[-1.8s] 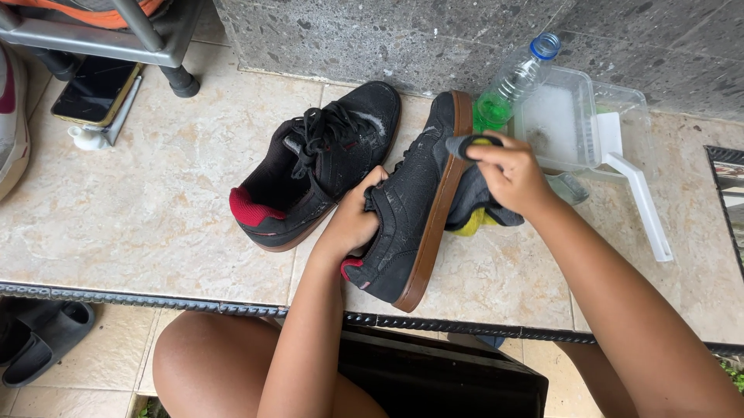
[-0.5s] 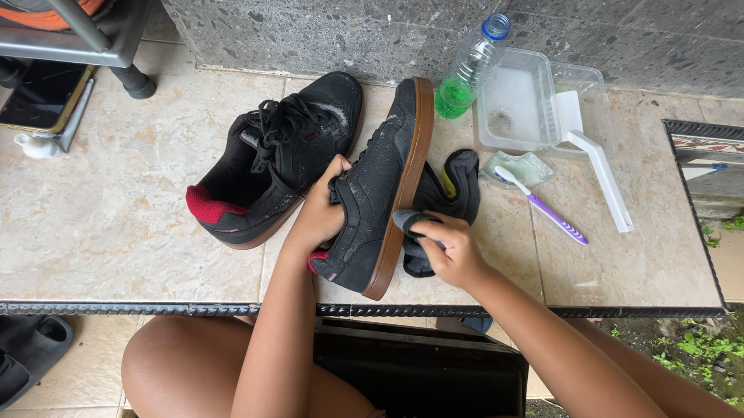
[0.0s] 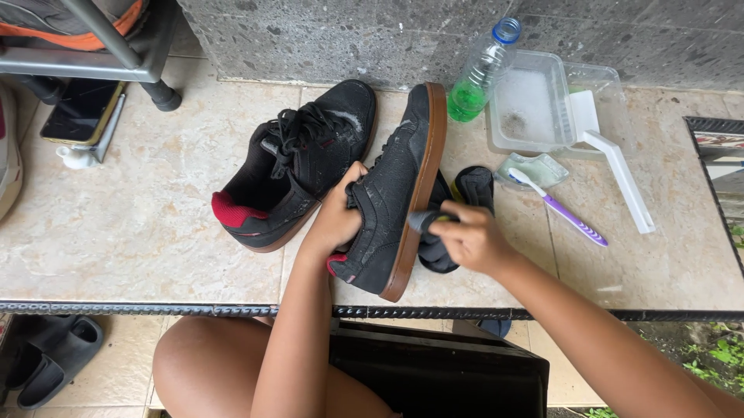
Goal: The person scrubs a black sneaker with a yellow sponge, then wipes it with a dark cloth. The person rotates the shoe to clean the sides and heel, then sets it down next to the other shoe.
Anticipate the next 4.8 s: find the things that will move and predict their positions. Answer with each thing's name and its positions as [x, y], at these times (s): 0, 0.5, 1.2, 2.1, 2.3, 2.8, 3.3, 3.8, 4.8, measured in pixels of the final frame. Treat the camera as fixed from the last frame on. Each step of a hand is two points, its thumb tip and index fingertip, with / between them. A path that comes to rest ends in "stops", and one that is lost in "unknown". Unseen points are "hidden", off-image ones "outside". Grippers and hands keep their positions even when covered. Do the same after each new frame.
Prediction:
dark grey cloth with yellow patch: [452, 215] [460, 210] [451, 203] [452, 216] [452, 217] [455, 215] [463, 203] [456, 202] [450, 224]
left hand: [378, 198]/[372, 185] [380, 201]/[375, 184] [376, 203]/[376, 186] [374, 206]/[376, 186] [373, 207]/[375, 185] [372, 205]/[375, 187] [373, 208]/[378, 182] [367, 215]/[379, 185] [369, 209]/[373, 197]
right hand: [442, 224]/[429, 235] [440, 237]/[435, 241] [448, 185]/[438, 192] [450, 216]/[432, 223] [458, 193]/[436, 194] [421, 261]/[429, 265] [441, 224]/[434, 224] [461, 175]/[452, 170] [490, 200]/[494, 212]

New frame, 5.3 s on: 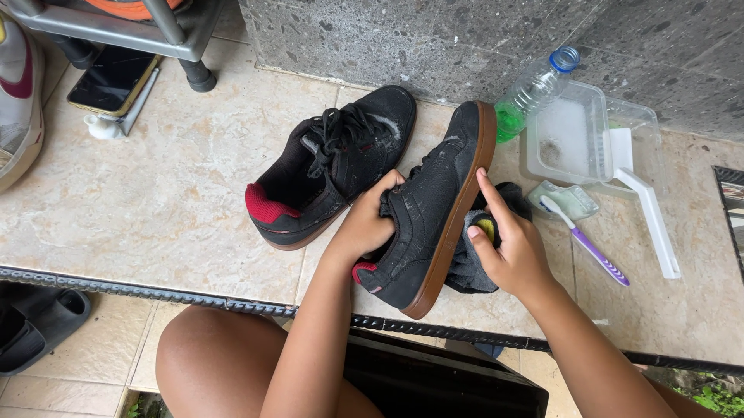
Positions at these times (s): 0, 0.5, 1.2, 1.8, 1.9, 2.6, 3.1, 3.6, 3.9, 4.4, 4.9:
black sneaker with brown sole and red heel lining: [429, 211] [428, 208] [426, 207] [425, 203] [424, 202] [426, 201] [424, 201] [419, 193] [418, 176] [418, 176] [421, 182]
dark grey cloth with yellow patch: [480, 238] [489, 234] [487, 232] [488, 230] [487, 229] [488, 228] stops
left hand: [393, 220]/[410, 191] [395, 217]/[409, 188] [394, 213]/[407, 185] [396, 211]/[403, 184] [398, 209]/[403, 182] [400, 210]/[405, 182] [405, 207]/[403, 181] [401, 207]/[399, 171] [397, 202]/[392, 162] [396, 202]/[390, 161] [397, 207]/[399, 168]
right hand: [473, 226]/[477, 168] [464, 277]/[443, 251] [469, 259]/[470, 216] [466, 254]/[455, 235] [465, 252]/[454, 232] [463, 255]/[458, 228] [462, 248]/[460, 221] [472, 241]/[507, 229] [470, 256]/[476, 231] [464, 269]/[441, 269] [471, 250]/[452, 249]

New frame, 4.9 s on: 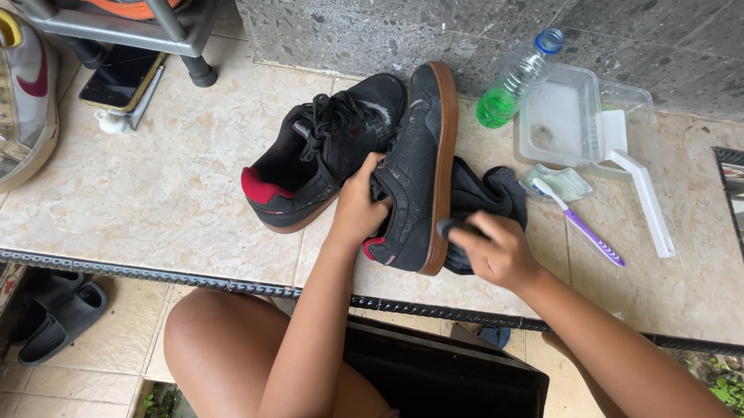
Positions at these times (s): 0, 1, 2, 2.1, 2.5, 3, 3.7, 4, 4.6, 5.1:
black sneaker with brown sole and red heel lining: [415, 173] [420, 187] [421, 192] [420, 191] [421, 193] [419, 197] [424, 205] [426, 208] [427, 212] [426, 224]
dark grey cloth with yellow patch: [480, 212] [475, 224] [478, 220] [476, 223] [478, 219] [478, 222] [478, 220] [490, 207] [491, 223] [497, 220]
left hand: [392, 199]/[392, 160] [390, 204]/[398, 164] [390, 206]/[398, 169] [389, 207]/[397, 170] [389, 204]/[398, 172] [384, 206]/[397, 175] [382, 210]/[402, 180] [386, 215]/[407, 183] [385, 219]/[410, 187] [384, 223]/[412, 193]
right hand: [466, 240]/[447, 238] [435, 291]/[427, 297] [451, 252]/[445, 251] [436, 273]/[433, 277] [455, 255]/[446, 252] [449, 264]/[443, 264] [464, 235]/[452, 233] [506, 176]/[496, 167] [499, 191]/[487, 185] [506, 181]/[493, 165]

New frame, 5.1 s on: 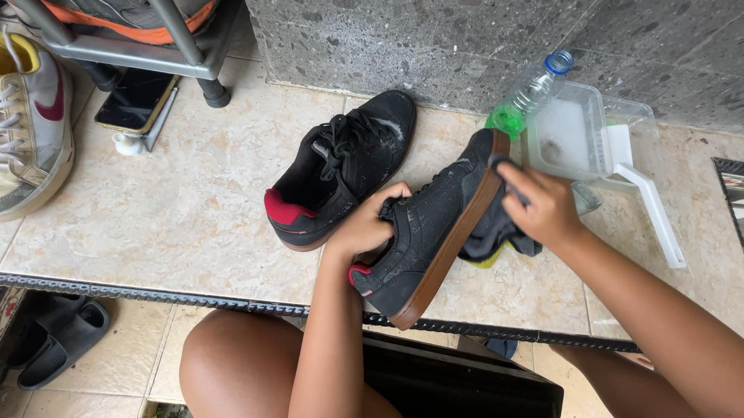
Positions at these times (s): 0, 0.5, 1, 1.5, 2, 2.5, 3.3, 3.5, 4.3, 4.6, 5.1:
dark grey cloth with yellow patch: [499, 225] [500, 229] [506, 219] [508, 212] [498, 230] [504, 210] [504, 210] [501, 223] [488, 240] [492, 242] [488, 264]
left hand: [388, 231]/[414, 200] [389, 235]/[415, 205] [388, 236]/[416, 206] [386, 238]/[415, 210] [386, 238]/[412, 208] [383, 236]/[412, 206] [386, 236]/[413, 212] [385, 237]/[416, 211] [382, 236]/[411, 207] [383, 233]/[410, 205] [388, 228]/[401, 214]
right hand: [506, 188]/[493, 173] [510, 198]/[496, 190] [518, 179]/[503, 166] [522, 171]/[511, 145] [512, 192]/[494, 177] [518, 161]/[504, 128] [518, 161]/[502, 129] [519, 184]/[516, 154] [499, 230]/[477, 219] [455, 293]/[433, 288] [434, 310]/[414, 302]

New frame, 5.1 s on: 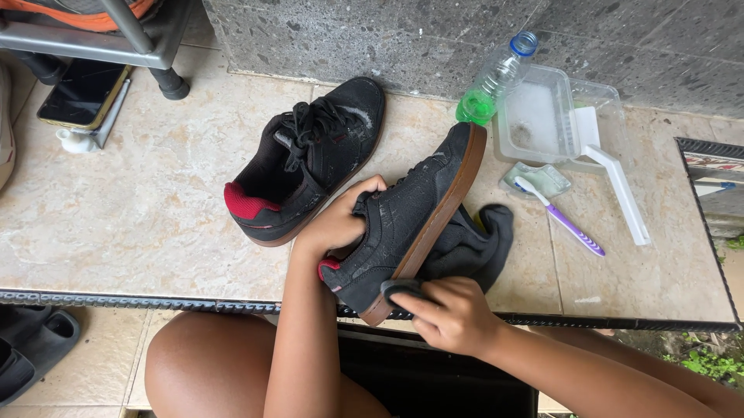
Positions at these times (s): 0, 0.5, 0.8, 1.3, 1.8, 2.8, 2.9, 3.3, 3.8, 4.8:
dark grey cloth with yellow patch: [467, 253] [462, 239] [471, 245] [469, 256] [476, 250] [469, 256] [467, 261] [476, 253] [474, 237] [475, 234]
left hand: [368, 222]/[379, 207] [360, 227]/[390, 194] [357, 226]/[386, 192] [369, 222]/[378, 210] [362, 230]/[391, 197] stops
right hand: [416, 302]/[395, 296] [472, 220]/[450, 203] [429, 277]/[411, 276] [397, 315]/[394, 314] [423, 293]/[403, 288] [410, 308]/[386, 301] [397, 324]/[381, 325] [426, 278]/[409, 268] [474, 214]/[461, 208] [477, 209]/[473, 189]

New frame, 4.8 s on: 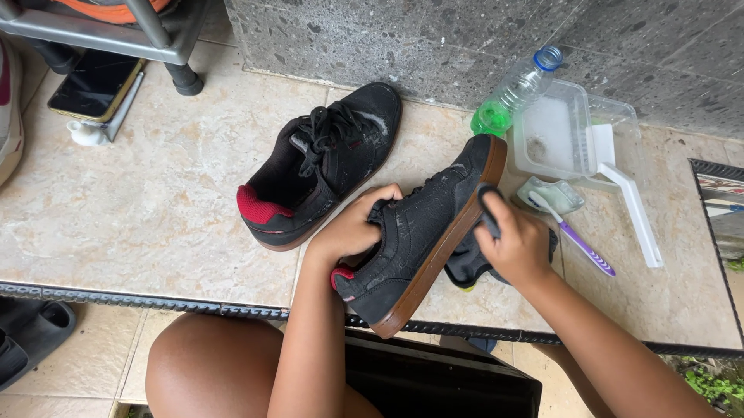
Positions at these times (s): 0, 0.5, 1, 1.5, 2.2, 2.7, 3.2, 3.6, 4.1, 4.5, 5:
dark grey cloth with yellow patch: [485, 244] [485, 247] [486, 242] [501, 220] [502, 222] [502, 222] [489, 235] [499, 221] [491, 229] [499, 241] [492, 244]
right hand: [488, 219]/[485, 199] [476, 230]/[467, 222] [488, 215]/[478, 212] [511, 167]/[497, 131] [513, 168]/[499, 132] [507, 167]/[494, 134] [499, 203]/[484, 192] [512, 170]/[500, 138] [509, 187]/[496, 164] [468, 242]/[449, 234] [491, 218]/[472, 205]

